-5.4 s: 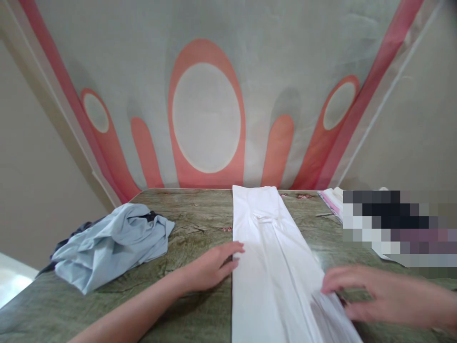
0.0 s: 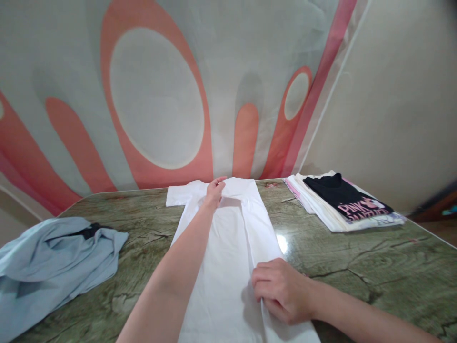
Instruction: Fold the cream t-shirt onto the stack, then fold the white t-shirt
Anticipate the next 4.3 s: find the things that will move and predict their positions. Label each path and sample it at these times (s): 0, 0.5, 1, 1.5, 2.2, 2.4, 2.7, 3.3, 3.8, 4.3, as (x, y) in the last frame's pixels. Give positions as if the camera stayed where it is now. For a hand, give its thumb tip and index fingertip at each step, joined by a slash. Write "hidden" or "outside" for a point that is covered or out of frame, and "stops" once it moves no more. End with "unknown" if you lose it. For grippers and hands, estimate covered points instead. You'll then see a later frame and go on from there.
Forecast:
left hand: (226, 184)/(226, 178) (225, 189)/(225, 184) (224, 193)/(223, 180) (265, 210)/(268, 202) (264, 214)/(265, 203) (264, 214)/(265, 203) (264, 216)/(264, 205) (272, 239)/(268, 218) (245, 205)/(246, 204) (246, 210)/(242, 203)
right hand: (267, 302)/(262, 305) (270, 307)/(261, 309) (273, 315)/(255, 311) (279, 224)/(267, 217) (276, 239)/(264, 228) (289, 254)/(272, 248) (308, 270)/(294, 284) (254, 199)/(250, 193) (261, 194)/(256, 190) (263, 208)/(260, 202)

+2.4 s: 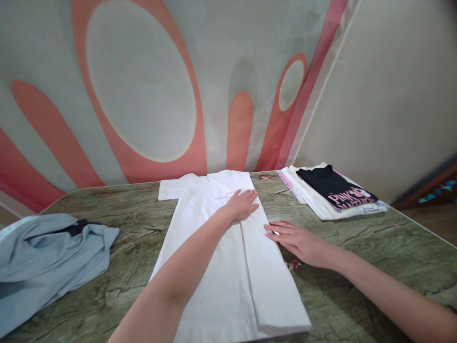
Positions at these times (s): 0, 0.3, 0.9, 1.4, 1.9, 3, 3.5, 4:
left hand: (258, 205)/(259, 195) (258, 207)/(258, 196) (265, 229)/(262, 210) (239, 197)/(240, 197) (241, 202)/(237, 196) (241, 213)/(237, 195) (269, 232)/(264, 213) (283, 271)/(280, 243)
right hand: (282, 242)/(265, 237) (299, 256)/(286, 270) (248, 192)/(244, 186) (255, 187)/(250, 183) (257, 200)/(254, 194) stops

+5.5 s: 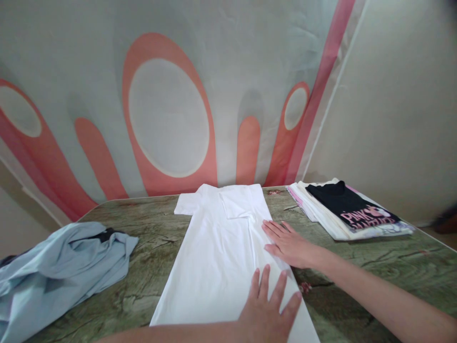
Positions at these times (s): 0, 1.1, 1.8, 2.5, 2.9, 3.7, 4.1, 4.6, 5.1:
left hand: (304, 337)/(302, 296) (302, 284)/(286, 250) unknown
right hand: (267, 247)/(261, 228) (261, 197)/(261, 192) (248, 202)/(251, 193) (258, 196)/(258, 188) (269, 187)/(270, 186) (272, 180)/(276, 178) (253, 196)/(253, 187) (247, 207)/(246, 198) (239, 211)/(238, 202)

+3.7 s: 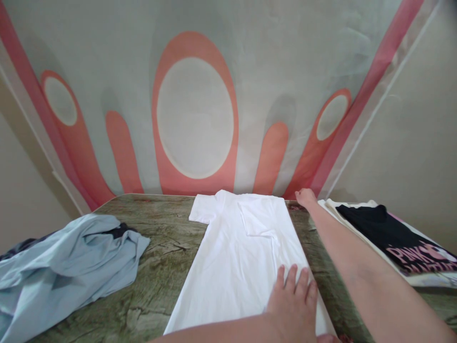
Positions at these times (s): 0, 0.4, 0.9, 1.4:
right hand: (295, 192)/(299, 190) (272, 207)/(273, 197) (268, 220)/(266, 209) (258, 224)/(256, 213)

